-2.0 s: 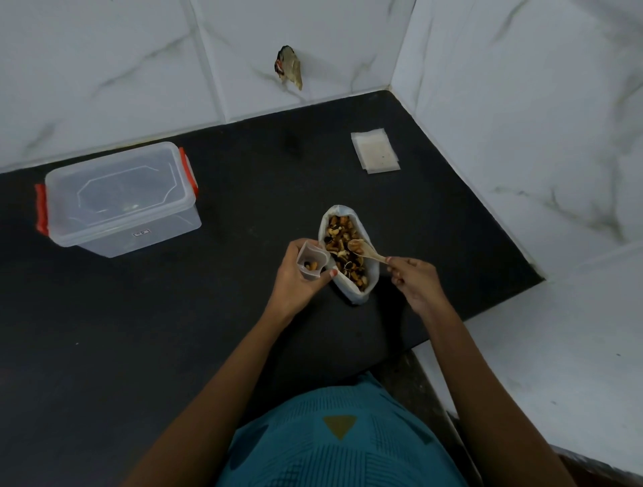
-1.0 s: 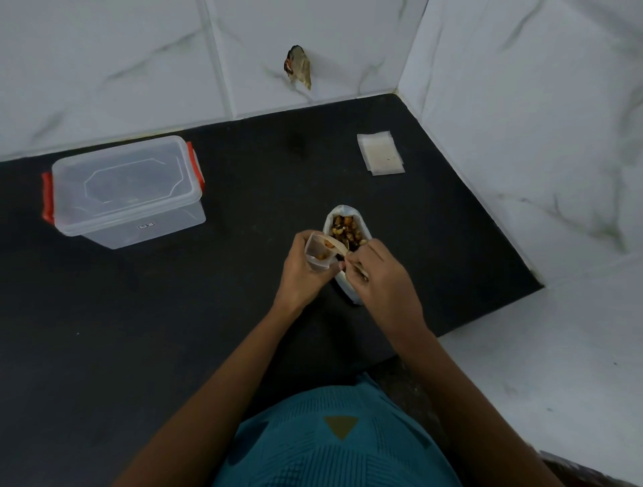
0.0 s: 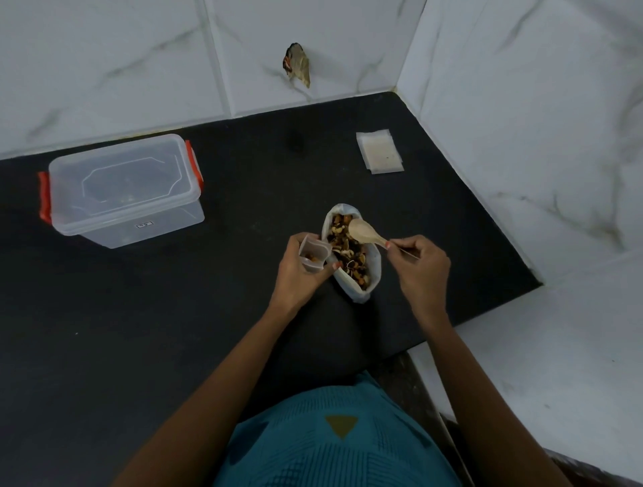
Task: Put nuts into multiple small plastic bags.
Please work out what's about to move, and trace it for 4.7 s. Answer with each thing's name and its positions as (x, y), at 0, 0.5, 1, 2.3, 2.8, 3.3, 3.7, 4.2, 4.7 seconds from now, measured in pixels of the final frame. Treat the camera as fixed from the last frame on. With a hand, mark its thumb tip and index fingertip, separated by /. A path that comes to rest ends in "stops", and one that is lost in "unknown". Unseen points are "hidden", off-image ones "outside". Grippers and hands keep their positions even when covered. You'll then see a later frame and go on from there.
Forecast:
wooden spoon: (383, 242) (365, 254) (377, 250) (373, 254) (382, 251) (381, 236) (355, 241) (372, 233) (371, 260)
small clear zip bag: (314, 255) (309, 258) (310, 258) (322, 252) stops
left hand: (337, 262)/(319, 236) (333, 267)/(315, 241) (334, 265)/(317, 239) (343, 262)/(330, 235) (344, 264)/(331, 232) (343, 263)/(328, 229) (346, 257)/(329, 226) (342, 257)/(325, 227) (342, 260)/(325, 230)
right hand: (389, 243)/(389, 238) (366, 260)/(364, 259) (381, 251)/(380, 250) (375, 255)/(372, 255) (387, 255)/(385, 256) (388, 241)/(385, 240) (356, 250)/(356, 251) (383, 237)/(380, 235) (378, 260)/(376, 258)

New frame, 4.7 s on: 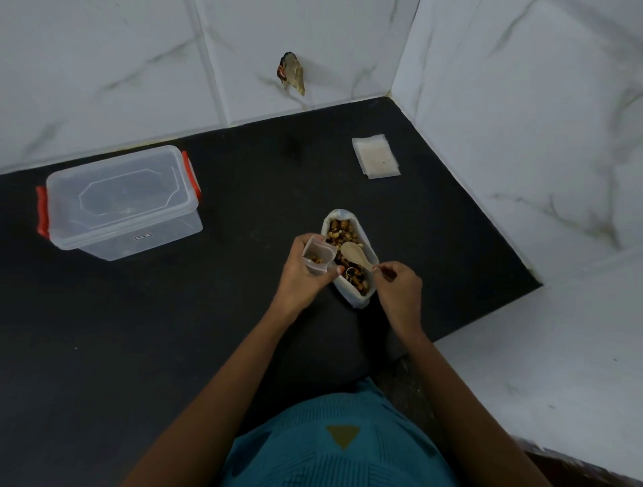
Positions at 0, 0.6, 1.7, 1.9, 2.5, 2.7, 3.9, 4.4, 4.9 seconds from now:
small clear zip bag: (318, 256) (325, 253) (317, 238) (315, 233) (309, 229) (309, 228) (322, 229) (317, 224) (307, 218)
left hand: (341, 267)/(323, 238) (351, 266)/(330, 236) (300, 214)/(304, 203) (306, 211)/(303, 188) (308, 210)/(309, 203) (304, 211)/(306, 202) (312, 210)/(315, 197) (296, 212)/(305, 203) (277, 207)/(287, 198)
right hand: (377, 266)/(375, 263) (325, 267)/(328, 253) (328, 215)/(331, 201) (327, 210)/(329, 204) (318, 208)/(314, 205) (320, 206)/(320, 200) (328, 212)/(328, 207) (332, 200)/(320, 199) (316, 195)/(307, 193)

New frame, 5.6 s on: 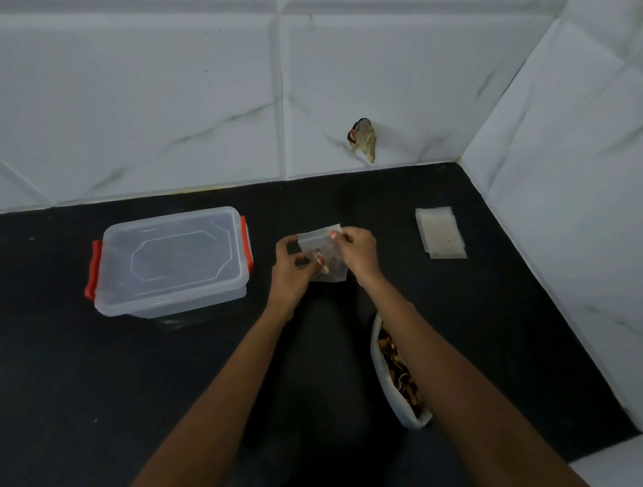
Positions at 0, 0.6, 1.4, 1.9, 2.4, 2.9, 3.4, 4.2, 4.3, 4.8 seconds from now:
small clear zip bag: (325, 254) (314, 238) stops
small clear zip bag: hidden hidden (436, 231) (436, 232) (437, 233) (438, 234) (439, 235) (449, 242) (448, 250) (373, 362)
left hand: (322, 258)/(299, 234) (311, 236)/(298, 225) (415, 226)/(414, 222) (423, 221)/(415, 214) (425, 223)/(429, 219) (420, 222)/(416, 217) (421, 222)/(417, 227) (435, 219)/(434, 214) (433, 225)/(434, 220) (375, 321)/(383, 315)
right hand: (332, 232)/(332, 244) (319, 224)/(324, 219) (448, 227)/(451, 218) (447, 233)/(454, 225) (444, 231)/(452, 221) (447, 237)/(457, 228) (449, 236)/(456, 228) (468, 229)/(474, 224) (469, 238)/(474, 231) (398, 335)/(390, 329)

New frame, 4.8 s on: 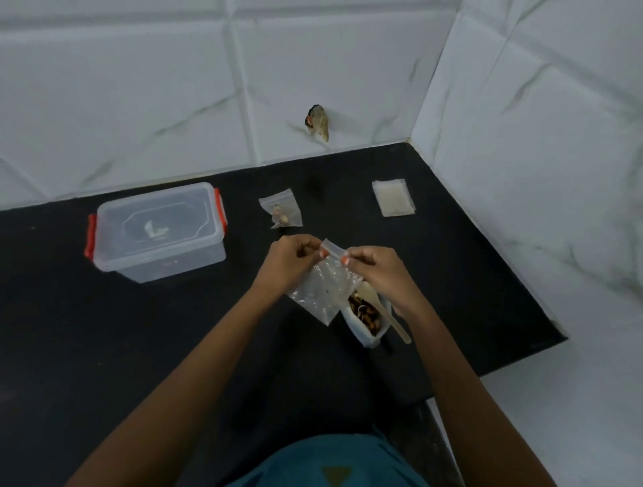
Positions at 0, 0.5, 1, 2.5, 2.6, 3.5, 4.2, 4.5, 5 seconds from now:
small clear zip bag: (325, 283) (312, 305) (311, 301) (312, 298) (306, 292) (316, 303) (303, 295) (306, 289) (303, 288)
left hand: (324, 250)/(330, 245) (312, 294)/(311, 287) (303, 296)/(307, 291) (310, 295)/(306, 289) (321, 312)/(308, 276) (342, 321)/(316, 260) (327, 306)/(307, 262) (325, 302)/(306, 261) (333, 299)/(307, 259)
right hand: (343, 258)/(337, 256) (312, 292)/(313, 295) (315, 296)/(316, 299) (321, 286)/(319, 279) (320, 286)/(321, 279) (302, 298)/(313, 280) (300, 299)/(304, 294) (299, 304)/(296, 296) (320, 279)/(314, 270)

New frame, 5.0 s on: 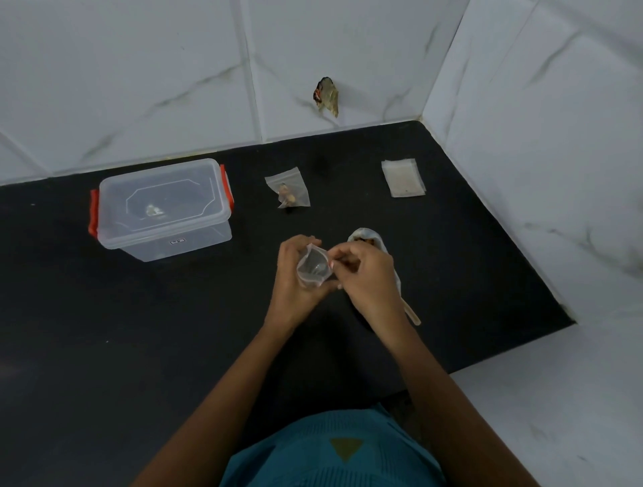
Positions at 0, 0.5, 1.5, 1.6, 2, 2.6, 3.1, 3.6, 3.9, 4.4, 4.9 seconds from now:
wooden spoon: (409, 311) (409, 311) (409, 311) (409, 311) (430, 302) (430, 269) (417, 260) (414, 264) (419, 267) (440, 264) (420, 276)
small clear zip bag: (314, 267) (321, 270) (328, 280) (331, 284) (336, 294) (345, 280) (347, 280) (348, 279) (346, 278) (344, 272) (347, 267)
left hand: (346, 278)/(319, 237) (347, 285)/(329, 243) (348, 290)/(338, 256) (351, 296)/(342, 263) (356, 301)/(345, 271) (363, 288)/(354, 259) (365, 290)/(357, 263) (364, 289)/(355, 261) (364, 291)/(352, 259) (362, 288)/(346, 246) (365, 285)/(349, 241)
right hand: (332, 259)/(326, 250) (337, 263)/(317, 251) (400, 288)/(402, 276) (402, 301)/(412, 286) (415, 292)/(414, 282) (409, 261)/(405, 256) (401, 258)/(397, 255) (407, 263)/(400, 264) (411, 268)/(404, 267) (427, 262)/(420, 259) (393, 260)/(388, 256)

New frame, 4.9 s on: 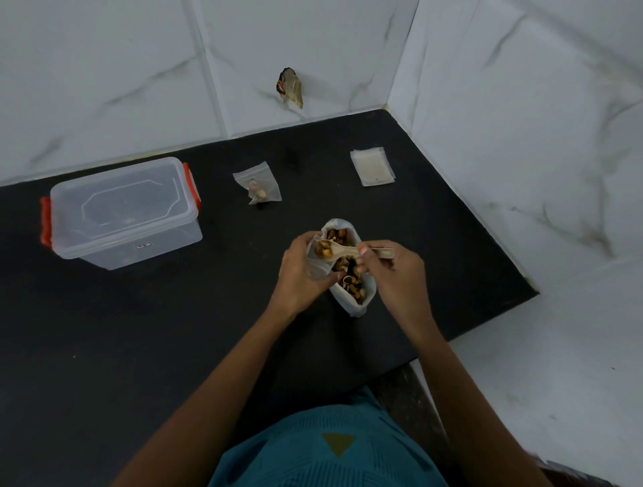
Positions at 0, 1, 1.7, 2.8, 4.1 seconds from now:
wooden spoon: (354, 251) (387, 245) (376, 266) (377, 268) (345, 265)
small clear zip bag: (320, 258) (313, 265) (315, 271) (317, 271) (321, 262)
left hand: (340, 274)/(321, 232) (331, 276)/(315, 242) (330, 283)/(322, 251) (330, 284)/(323, 252) (337, 275)/(320, 240)
right hand: (363, 247)/(358, 244) (396, 245)/(392, 237) (384, 262)/(379, 261) (385, 268)/(378, 268) (340, 264)/(338, 257)

